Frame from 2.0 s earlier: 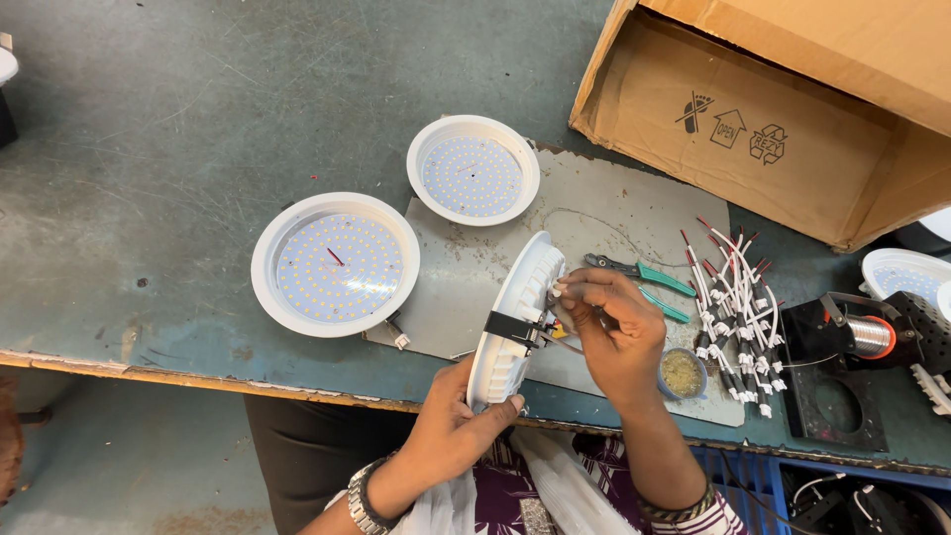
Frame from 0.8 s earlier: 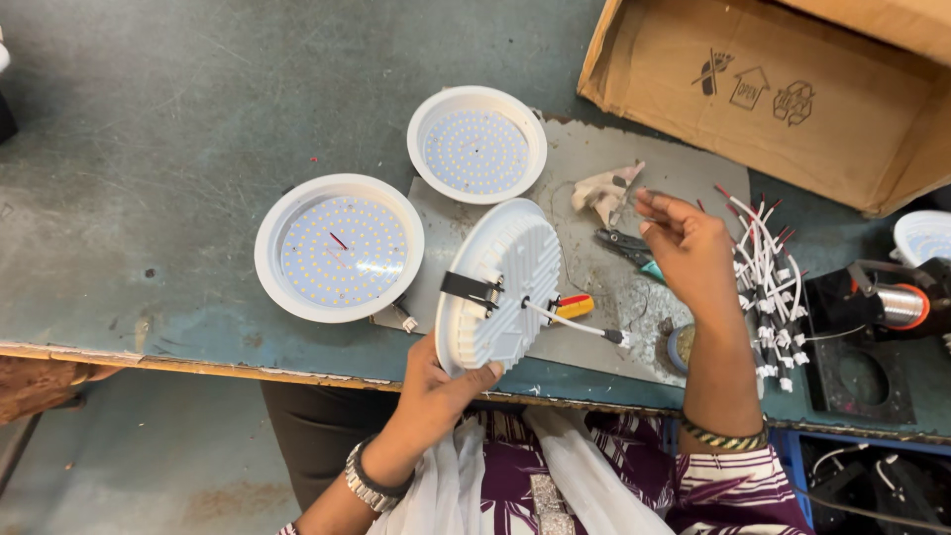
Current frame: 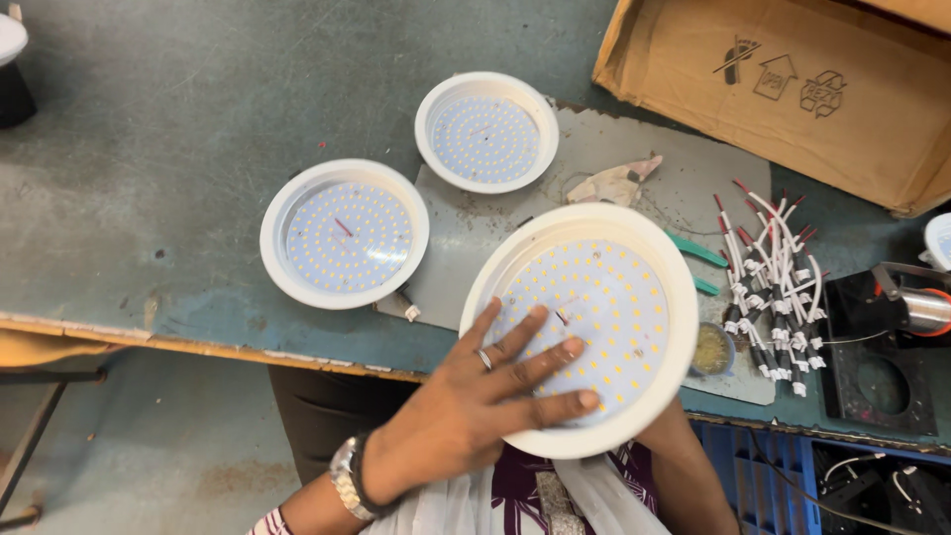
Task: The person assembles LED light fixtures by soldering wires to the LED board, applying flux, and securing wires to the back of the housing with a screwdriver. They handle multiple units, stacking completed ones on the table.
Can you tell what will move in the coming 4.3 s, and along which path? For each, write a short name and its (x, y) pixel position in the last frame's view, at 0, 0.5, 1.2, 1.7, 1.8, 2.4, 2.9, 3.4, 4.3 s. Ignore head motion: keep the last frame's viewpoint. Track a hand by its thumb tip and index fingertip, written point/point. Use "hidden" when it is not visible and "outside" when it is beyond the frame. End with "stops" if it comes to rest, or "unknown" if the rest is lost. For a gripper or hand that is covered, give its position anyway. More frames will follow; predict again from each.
white round LED light fixture: (580, 330) (329, 224) stops
white round LED light fixture: (486, 132) (486, 132) (492, 178) (497, 214) (498, 221) (470, 325) (479, 353) (502, 356) (487, 347)
yellow and red screwdriver: (560, 306) (560, 306) (632, 329) (701, 328) (697, 325) (578, 392) (594, 407) (603, 400) (574, 410)
left hand: (521, 414)/(593, 396) (330, 292)/(390, 235) unknown
right hand: (606, 341)/(597, 298) (573, 353)/(569, 320) (607, 333)/(613, 316) (680, 335)/(675, 304) (680, 336)/(672, 307) (582, 426)/(573, 382) (600, 446)/(567, 391) (598, 444)/(568, 396) (572, 415)/(554, 386)

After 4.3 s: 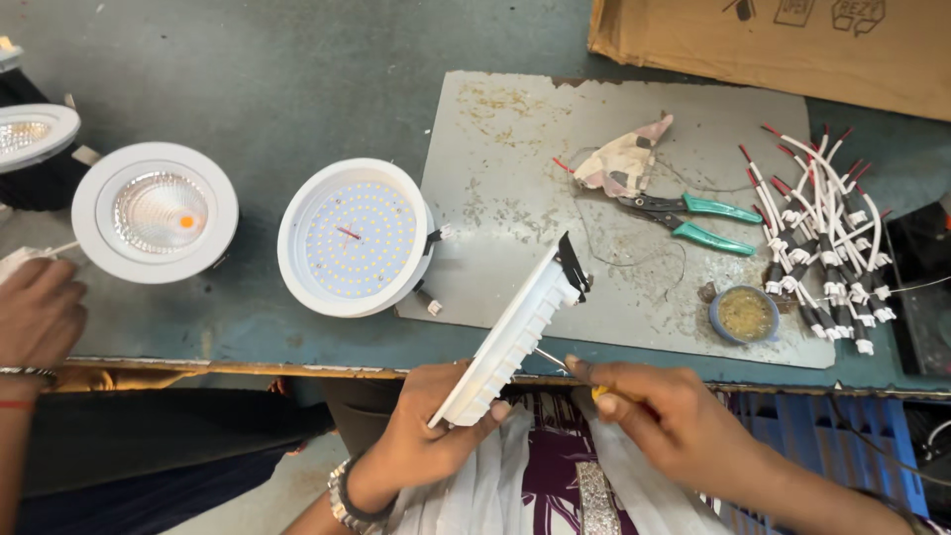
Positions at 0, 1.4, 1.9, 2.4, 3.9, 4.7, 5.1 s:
white round LED light fixture: (505, 336) (489, 300) (512, 294) (512, 294) (525, 325) (594, 284) (597, 281)
yellow and red screwdriver: (597, 391) (559, 235) stops
white wire with connector: hidden hidden hidden hidden (601, 365) (658, 347) (659, 343)
left hand: (503, 409)/(493, 400) (500, 381)/(492, 363) (519, 376)/(516, 356) (524, 375)/(520, 360) (531, 398)/(529, 391) (596, 382)/(589, 347) (595, 379)/(588, 353)
right hand: (599, 396)/(579, 368) (718, 155)/(739, 150) unknown

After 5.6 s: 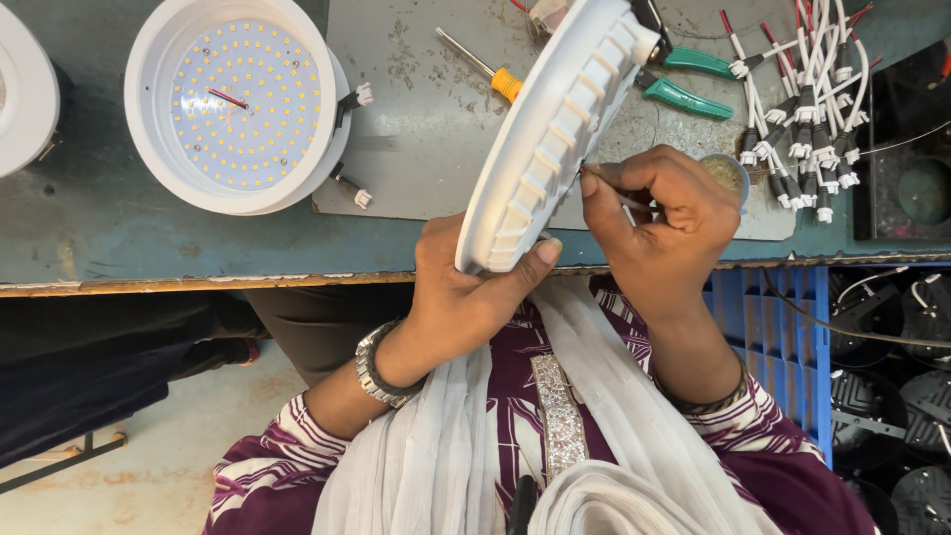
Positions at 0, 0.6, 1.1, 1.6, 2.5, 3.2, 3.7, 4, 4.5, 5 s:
white round LED light fixture: (556, 134) (631, 212) (617, 203) (672, 148) (505, 197) (517, 200) (522, 202) (523, 199) (516, 189) (513, 186)
patterned cloth rag: (547, 15) (547, 15) (547, 15) (547, 15) (547, 15) (547, 15) (547, 15) (547, 15) outside (592, 110)
white wire with connector: (624, 199) (610, 196) (603, 195) (631, 136) (491, 302) (494, 306) (489, 303) (488, 300) (477, 298) (464, 296)
left hand: (553, 248)/(544, 229) (586, 300)/(645, 270) (571, 285)/(640, 253) (567, 266)/(674, 236) (446, 258)/(513, 244) (499, 199)/(495, 183) (500, 201)/(498, 185) (508, 202)/(499, 204) (501, 165)/(490, 116) (544, 168)/(504, 66)
right hand: (599, 184)/(611, 188) (655, 221)/(636, 191) (680, 187)/(629, 157) (740, 172)/(675, 108) (660, 229)/(648, 238) (541, 287)/(558, 260) (522, 307)/(545, 279) (525, 305)/(548, 277) (573, 7)/outside (613, 78)/(647, 41)

